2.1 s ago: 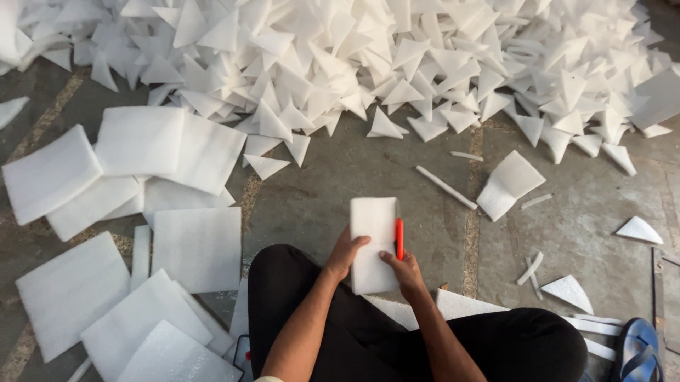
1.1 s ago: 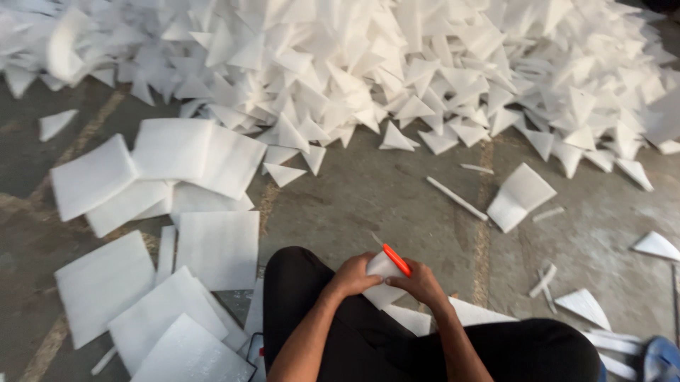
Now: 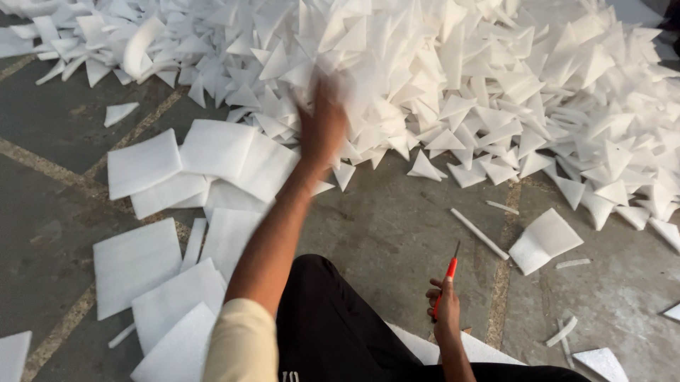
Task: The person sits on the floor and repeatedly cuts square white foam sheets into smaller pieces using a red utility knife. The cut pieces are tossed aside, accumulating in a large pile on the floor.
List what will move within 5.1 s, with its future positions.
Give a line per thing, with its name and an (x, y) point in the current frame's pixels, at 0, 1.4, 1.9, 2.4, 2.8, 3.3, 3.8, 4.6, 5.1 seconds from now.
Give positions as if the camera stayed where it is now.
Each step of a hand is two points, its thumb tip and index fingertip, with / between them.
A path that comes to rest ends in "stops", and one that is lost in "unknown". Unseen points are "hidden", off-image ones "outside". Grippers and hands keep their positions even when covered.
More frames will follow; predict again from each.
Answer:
red utility knife: (447, 278) (389, 277) (391, 277) (429, 272) (432, 270) (379, 231) (369, 201) (387, 285) (372, 206)
square white foam sheet: (217, 149) (207, 148) (154, 174) (336, 164) (368, 231) stops
left hand: (341, 134)/(339, 107) (230, 176)/(208, 185) (195, 209)/(186, 210) (321, 218)/(320, 203) (377, 266)/(381, 249) (360, 257)/(359, 220) (359, 253)/(359, 219) (369, 265)/(368, 227) (366, 262)/(361, 220)
right hand: (448, 279)/(430, 282) (380, 278)/(390, 270) (384, 284)/(394, 281) (416, 281)/(418, 279) (419, 283)/(424, 276) (381, 254)/(386, 231) (371, 219)/(372, 200) (392, 311)/(395, 284) (375, 226)/(378, 208)

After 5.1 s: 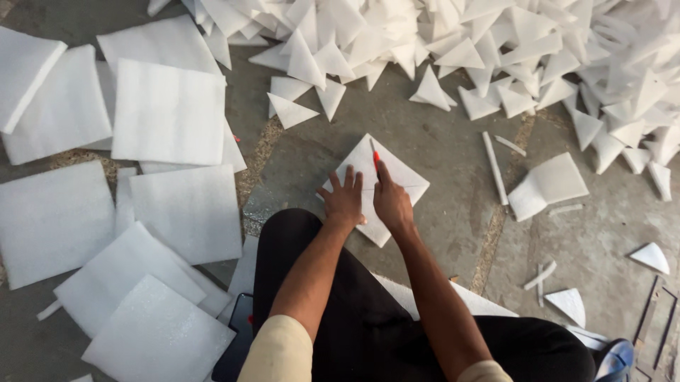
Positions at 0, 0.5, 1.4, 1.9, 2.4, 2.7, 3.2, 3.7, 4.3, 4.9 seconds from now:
red utility knife: (376, 160) (377, 185) (378, 177) (382, 211) (389, 260) (381, 202) (374, 170) (399, 268) (438, 237) (422, 234)
square white foam sheet: (374, 190) (374, 186) (377, 194) (377, 191) (374, 185) (373, 191) (374, 191) (378, 192) (401, 229) (409, 229)
left hand: (363, 224)/(359, 173) (363, 220)/(359, 170) (368, 223)/(359, 178) (367, 220)/(360, 176) (360, 204)/(358, 191) (361, 216)/(360, 175) (360, 215)/(360, 176) (363, 213)/(366, 180) (384, 225)/(371, 201) (408, 229)/(408, 230)
right hand: (378, 185)/(383, 162) (382, 206)/(383, 184) (381, 202)/(384, 178) (388, 236)/(387, 213) (395, 287)/(398, 259) (384, 228)/(389, 203) (378, 192)/(381, 170) (401, 291)/(410, 269) (427, 247)/(425, 242) (412, 241)/(404, 246)

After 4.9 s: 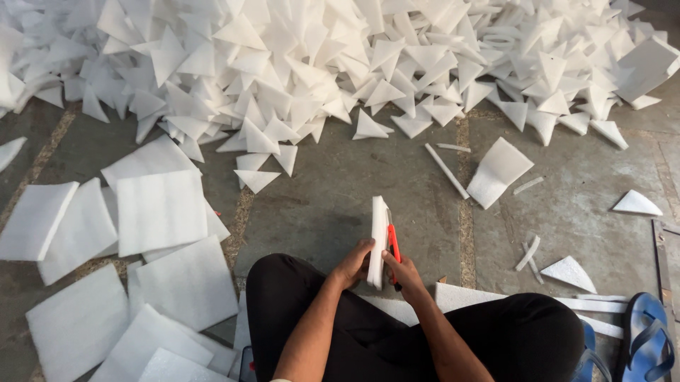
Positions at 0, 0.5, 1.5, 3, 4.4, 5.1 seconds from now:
red utility knife: (393, 243) (418, 237) (387, 251) (387, 235) (399, 231) (393, 233)
square white foam sheet: (378, 242) (374, 250) (363, 259) (385, 283) hidden hidden
square white foam sheet: (143, 345) (143, 345) (143, 345) (143, 345) (162, 358) (189, 228)
left hand: (372, 240)/(380, 243) (355, 238)/(343, 236) (350, 239)/(347, 229) (389, 300)/(382, 249) (189, 344)/(136, 326) (161, 243)/(139, 226)
right hand: (384, 252)/(383, 260) (402, 252)/(409, 244) (372, 269)/(375, 262) (396, 246)/(394, 245) (383, 224)/(380, 235) (385, 244)/(383, 244)

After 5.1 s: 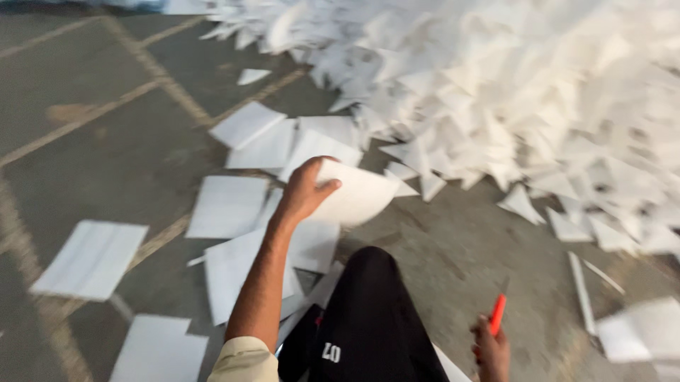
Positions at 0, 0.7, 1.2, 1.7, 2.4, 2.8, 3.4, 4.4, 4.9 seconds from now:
red utility knife: (497, 314) (554, 352) (576, 361) outside (465, 296) (452, 232) (446, 282) (462, 238) (455, 262)
square white foam sheet: (348, 194) (492, 307) (496, 330) (487, 307) (446, 259) (445, 252) (443, 249) (452, 255) (451, 250)
left hand: (337, 191)/(331, 171) (472, 372)/(492, 374) (482, 274)/(475, 279) (448, 275)/(444, 275) (421, 284)/(434, 245) (423, 284)/(435, 242) (425, 283)/(438, 241) (434, 291)/(441, 247) (435, 288)/(442, 246)
right hand: (484, 318)/(478, 317) (541, 348)/(532, 338) (537, 349)/(529, 350) (577, 369)/(579, 369) (460, 316)/(475, 298) (448, 255)/(457, 235) (448, 305)/(452, 284) (459, 257)/(467, 240) (457, 279)/(460, 263)

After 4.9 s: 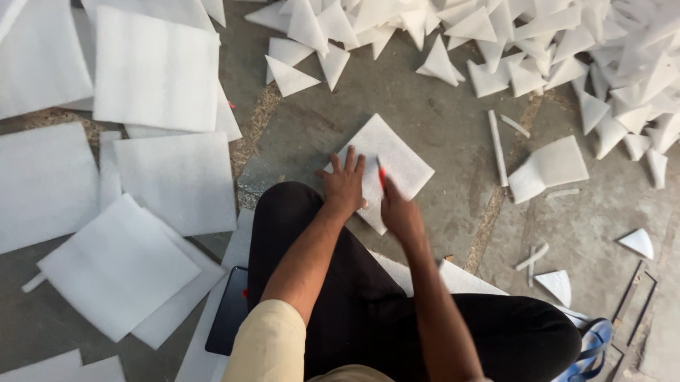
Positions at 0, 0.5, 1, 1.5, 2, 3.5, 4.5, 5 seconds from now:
red utility knife: (381, 175) (391, 238) (384, 157) (389, 249) (394, 229) (441, 210) (429, 213) (424, 228)
square white foam sheet: (378, 173) (385, 176) (382, 178) (384, 177) (385, 175) (407, 210) (400, 220) (388, 227)
left hand: (365, 207)/(362, 155) (368, 205)/(361, 169) (366, 207)/(363, 159) (367, 203)/(363, 159) (369, 201)/(367, 172) (378, 220)/(383, 187) (407, 219)/(403, 201) (381, 197)/(376, 176)
right hand: (386, 196)/(386, 174) (393, 267)/(398, 238) (385, 179)/(391, 154) (392, 273)/(393, 246) (396, 254)/(402, 227) (437, 228)/(443, 216) (415, 221)/(412, 214) (402, 245)/(403, 234)

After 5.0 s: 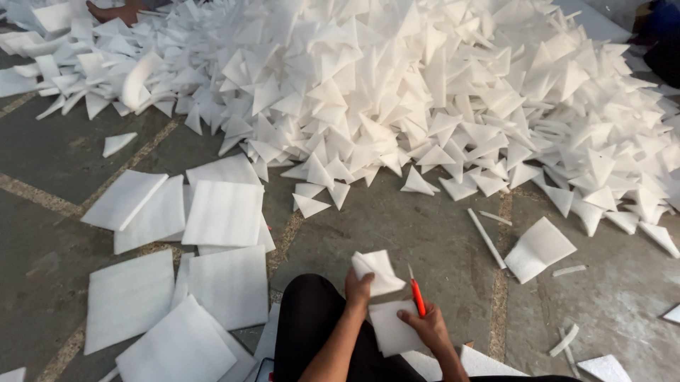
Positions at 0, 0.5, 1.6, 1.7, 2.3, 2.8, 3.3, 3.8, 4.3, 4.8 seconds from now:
red utility knife: (416, 296) (416, 293) (426, 282) (424, 279) (439, 282) (420, 285) (434, 285) (449, 281) (390, 266) (363, 218)
square white foam sheet: (387, 300) (401, 329) (414, 335) (413, 335) hidden hidden hidden hidden hidden hidden
square white foam sheet: (227, 286) (227, 286) (227, 286) (227, 286) (227, 286) (231, 281) (296, 236) (366, 252) stops
square white foam sheet: (224, 214) (224, 214) (224, 214) (224, 214) (224, 214) (224, 214) (260, 174) (283, 196) stops
left hand: (376, 274)/(371, 260) (398, 328)/(396, 306) (410, 353)/(412, 291) (404, 353)/(411, 295) (296, 147)/(278, 113) (277, 282)/(244, 258) (318, 243)/(312, 217) (370, 291)/(373, 267) (362, 279)/(360, 237) (363, 276)/(357, 234)
right hand: (399, 313)/(402, 306) (402, 319)/(415, 294) (426, 293)/(425, 294) (427, 293)/(427, 292) (437, 291)/(434, 295) (421, 294)/(420, 298) (423, 296)/(426, 291) (435, 295)/(442, 285) (391, 287)/(399, 265) (368, 239)/(368, 218)

